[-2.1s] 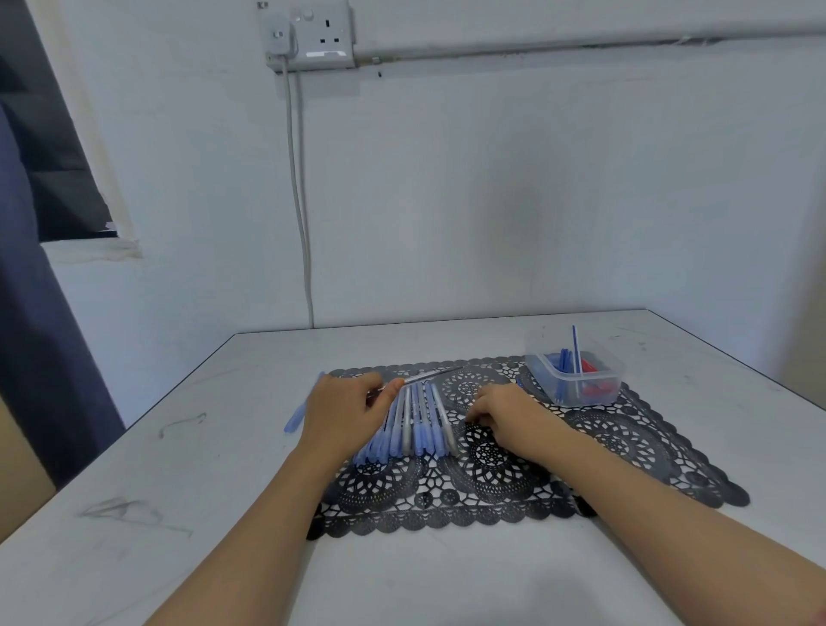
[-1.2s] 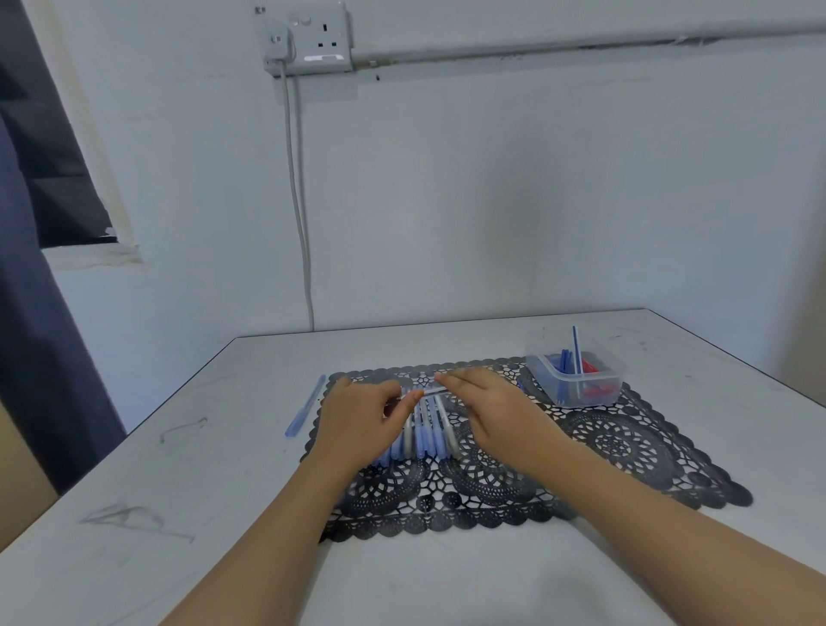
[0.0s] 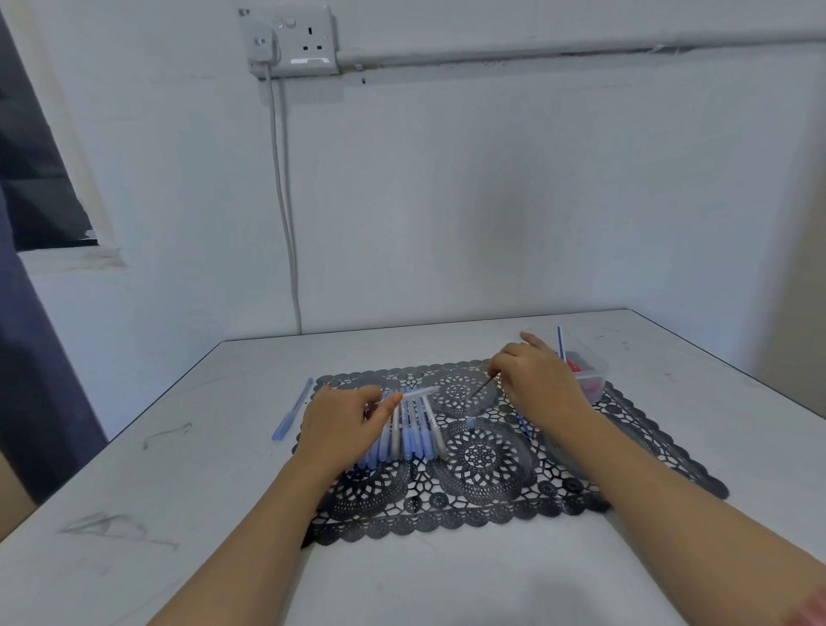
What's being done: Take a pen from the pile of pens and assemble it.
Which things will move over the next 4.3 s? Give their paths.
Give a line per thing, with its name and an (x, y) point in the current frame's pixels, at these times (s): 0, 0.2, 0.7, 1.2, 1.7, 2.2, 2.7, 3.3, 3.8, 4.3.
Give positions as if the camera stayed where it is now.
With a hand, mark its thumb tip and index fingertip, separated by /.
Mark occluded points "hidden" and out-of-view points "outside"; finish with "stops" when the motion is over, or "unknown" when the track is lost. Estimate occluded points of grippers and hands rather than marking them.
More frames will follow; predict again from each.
dark thin ink refill: (492, 378) (500, 396) (509, 417) (516, 422) (516, 422) (516, 422) (516, 422) hidden hidden hidden
blue ink refill: hidden hidden hidden hidden hidden hidden (507, 331) (459, 370) (466, 367) (484, 371)
right hand: (515, 389)/(496, 383) (507, 389)/(492, 397) (523, 402)/(502, 415) (509, 385)/(491, 392) (544, 339)/(543, 345) (550, 356)/(549, 352) (519, 325)/(504, 323) (480, 376)/(463, 357) (481, 369)/(457, 357) (494, 404)/(445, 373)

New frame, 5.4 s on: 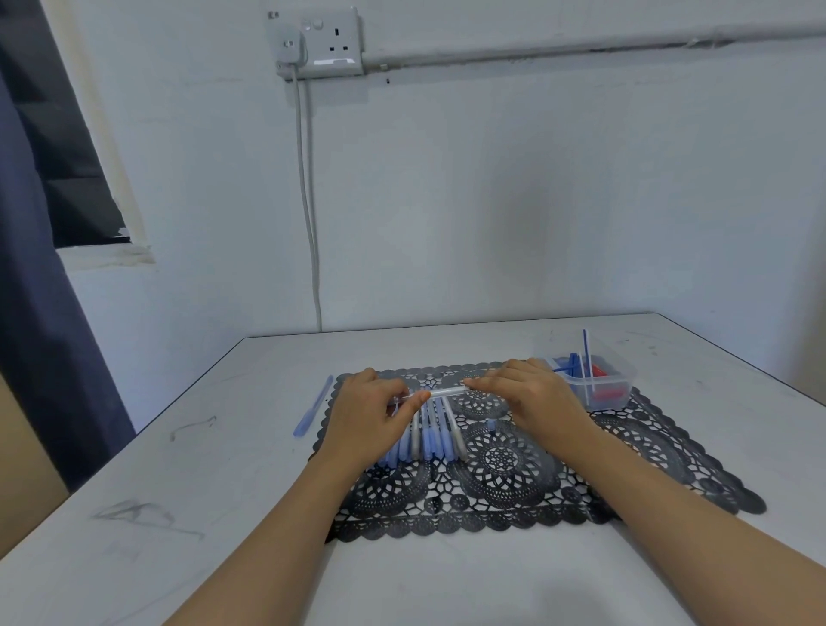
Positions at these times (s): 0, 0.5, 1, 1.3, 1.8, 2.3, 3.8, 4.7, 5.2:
light blue pen barrel: (414, 396) (418, 396) (418, 393) (418, 395) (423, 395) (422, 407) (426, 403) (430, 406) (426, 410)
small blue pen end cap: (490, 425) (490, 425) (490, 425) (490, 425) (490, 425) hidden (479, 393) (481, 393) (474, 398)
blue ink refill: (514, 379) (514, 383) (496, 380) (477, 383) (463, 390) (451, 405) stops
left hand: (425, 389)/(402, 411) (427, 391)/(407, 413) (425, 387)/(407, 409) (427, 387)/(406, 410) (429, 389)/(406, 412) (432, 401)/(412, 420) (428, 392)/(409, 420) (437, 395)/(411, 429) (438, 396)/(412, 434)
right hand: (509, 398)/(471, 379) (490, 394)/(471, 385) (476, 385)/(495, 377) (490, 393)/(483, 379) (490, 392)/(476, 379) (484, 401)/(461, 391) (483, 389)/(477, 381) (482, 392)/(474, 382) (482, 399)/(467, 390)

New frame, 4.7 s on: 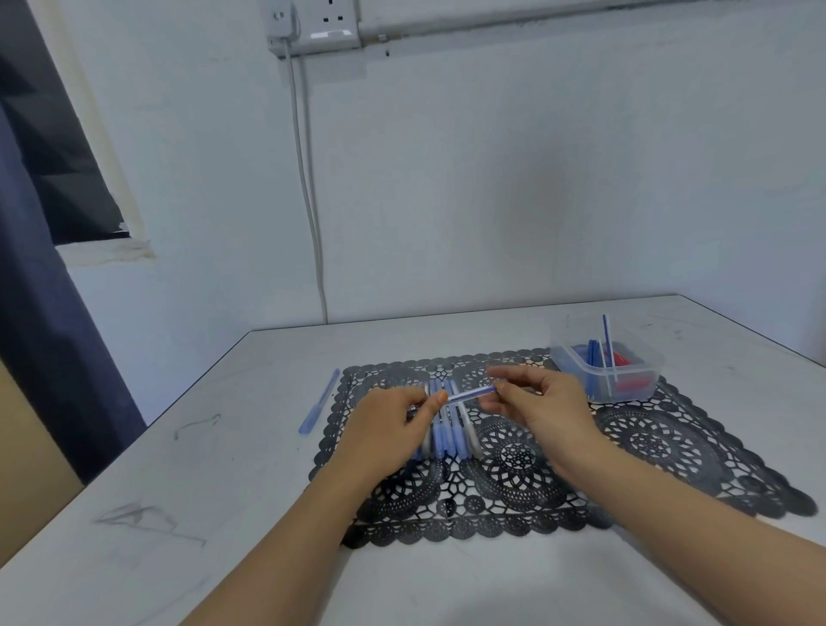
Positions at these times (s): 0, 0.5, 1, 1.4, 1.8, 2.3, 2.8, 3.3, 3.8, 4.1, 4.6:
light blue pen barrel: (440, 401) (437, 406) (435, 408) (435, 406) (437, 406) (433, 401) (437, 403) (431, 397) (433, 395) (428, 389) (317, 373)
small blue pen end cap: (496, 387) (488, 392) (488, 392) (489, 389) (493, 393) (487, 387) (492, 393) (487, 385) (486, 388) (483, 386) (338, 340)
blue ink refill: (465, 395) (461, 399) (460, 399) (459, 398) (463, 400) (460, 395) (465, 398) (458, 392) (460, 391) (454, 387) (325, 364)
left hand: (447, 390)/(420, 426) (448, 391)/(422, 432) (448, 389)/(421, 433) (447, 389)/(420, 434) (446, 390)/(413, 430) (445, 387)/(412, 429) (445, 391)/(415, 430) (440, 387)/(409, 427) (441, 390)/(408, 422) (437, 379)/(402, 406) (309, 392)/(312, 388)
right hand: (496, 386)/(487, 375) (496, 393)/(480, 384) (509, 393)/(473, 381) (503, 389)/(471, 376) (495, 378)/(470, 370) (489, 382)/(484, 394) (494, 371)/(497, 413) (487, 377)/(485, 396) (487, 375)/(500, 415) (480, 374)/(492, 412) (465, 421)/(464, 426)

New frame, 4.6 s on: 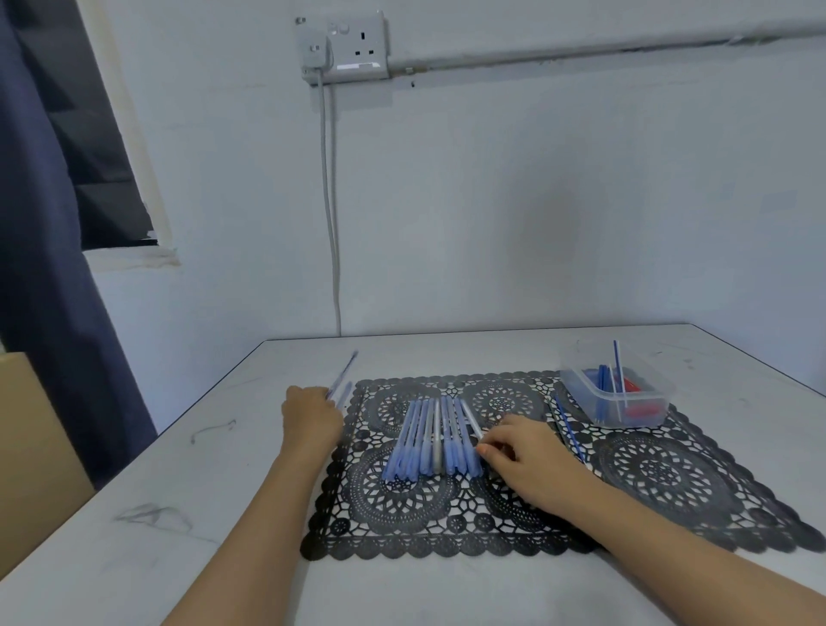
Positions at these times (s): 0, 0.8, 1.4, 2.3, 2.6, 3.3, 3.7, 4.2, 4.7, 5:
light blue pen barrel: (334, 385) (328, 414) (321, 413) stops
small blue pen end cap: (355, 354) (349, 385) stops
clear pen with grey cap: (479, 432) (494, 439) (511, 398) (464, 402) (464, 402) (467, 406) (467, 406) (461, 409) stops
small blue pen end cap: (462, 401) (465, 412) (552, 359) hidden hidden hidden hidden (511, 401) (515, 405) (510, 410)
left hand: (323, 403)/(327, 399) (334, 424)/(329, 433) (467, 417)/(456, 387) (450, 400)/(444, 402) (462, 399)/(438, 414) (460, 400)/(431, 432) (460, 398)/(434, 435) (457, 401)/(429, 434) stops
right hand: (476, 439)/(475, 444) (497, 450)/(507, 450) (492, 411)/(494, 400) (501, 409)/(489, 390) (502, 401)/(498, 389) (509, 396)/(506, 396) (509, 393)/(509, 385) (504, 408)/(501, 387) (516, 404)/(503, 395) (511, 421)/(502, 409)

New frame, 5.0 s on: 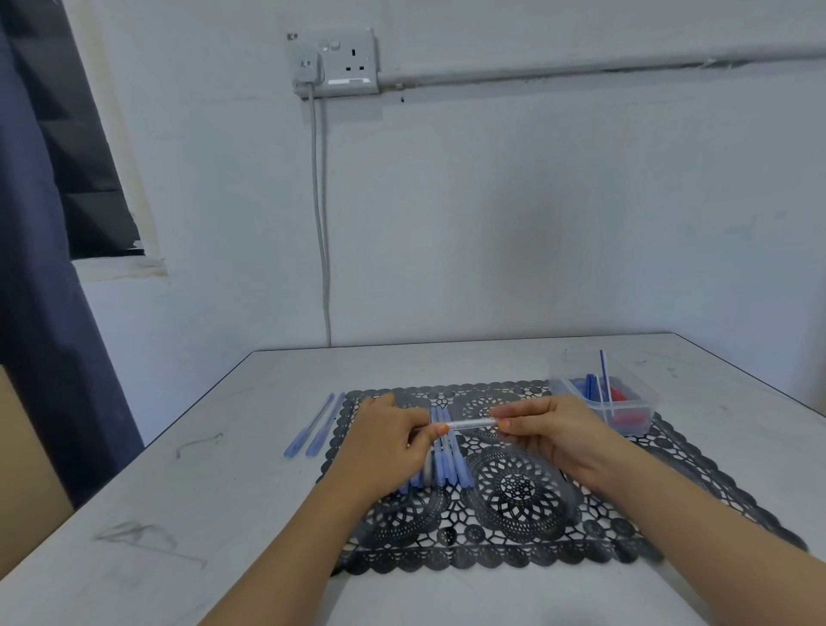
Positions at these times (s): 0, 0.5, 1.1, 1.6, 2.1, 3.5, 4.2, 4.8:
clear pen with grey cap: (449, 426) (448, 426) (443, 420) (442, 423) (436, 419) (419, 411) (429, 421) (426, 421)
small blue pen end cap: (499, 421) (502, 420) (496, 414) (494, 421) (497, 413) (509, 451) (512, 454) (514, 456)
white ink refill: hidden hidden hidden hidden hidden (452, 402) (456, 416) (480, 413)
left hand: (447, 418)/(415, 447) (443, 418)/(413, 445) (437, 416)/(406, 442) (435, 422)/(401, 443) (431, 418)/(397, 442) (415, 406)/(387, 436) (432, 417)/(402, 443) (430, 416)/(400, 443)
right hand: (500, 431)/(492, 419) (498, 427)/(490, 415) (504, 431)/(489, 416) (502, 424)/(487, 421) (491, 411)/(477, 393) (494, 436)/(505, 451) (500, 421)/(470, 382) (530, 424)/(504, 414)

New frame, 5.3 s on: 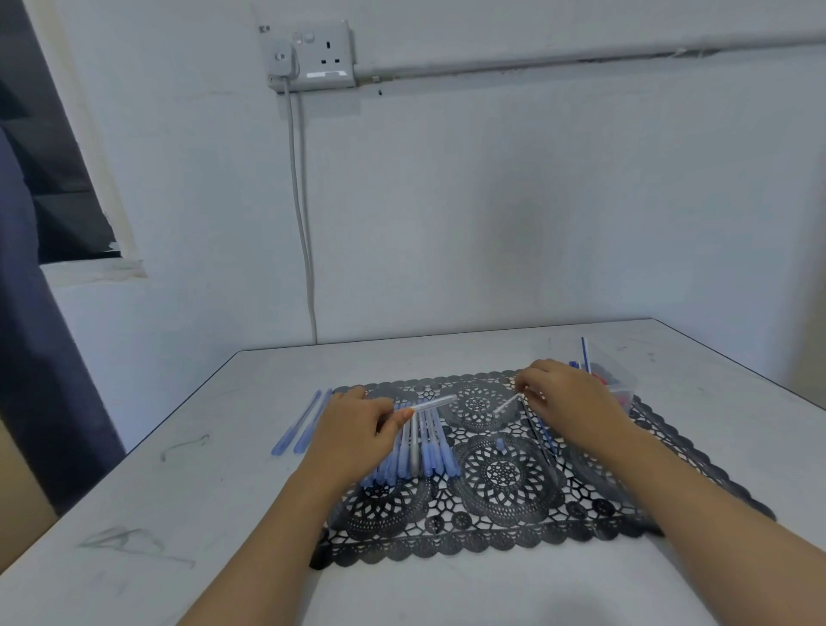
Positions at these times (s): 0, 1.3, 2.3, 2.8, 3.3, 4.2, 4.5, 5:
clear pen with grey cap: (407, 410) (404, 410) (403, 409) (405, 409) (406, 409) (424, 415) stops
white ink refill: (514, 399) (541, 429) (541, 429) (541, 429) (541, 429) hidden hidden hidden
white ink refill: hidden hidden (580, 354) (547, 340) (518, 379) (480, 401) stops
left hand: (412, 404)/(381, 435) (406, 405)/(378, 436) (407, 406)/(377, 435) (407, 403)/(378, 434) (409, 403)/(379, 436) (426, 416)/(394, 442) (425, 413)/(393, 439) (430, 417)/(394, 441)
right hand: (525, 391)/(516, 389) (568, 341)/(544, 341) (584, 355)/(582, 356) (541, 348)/(532, 325) (522, 386)/(507, 373) (525, 404)/(480, 379) (532, 408)/(480, 382) (531, 412)/(478, 388)

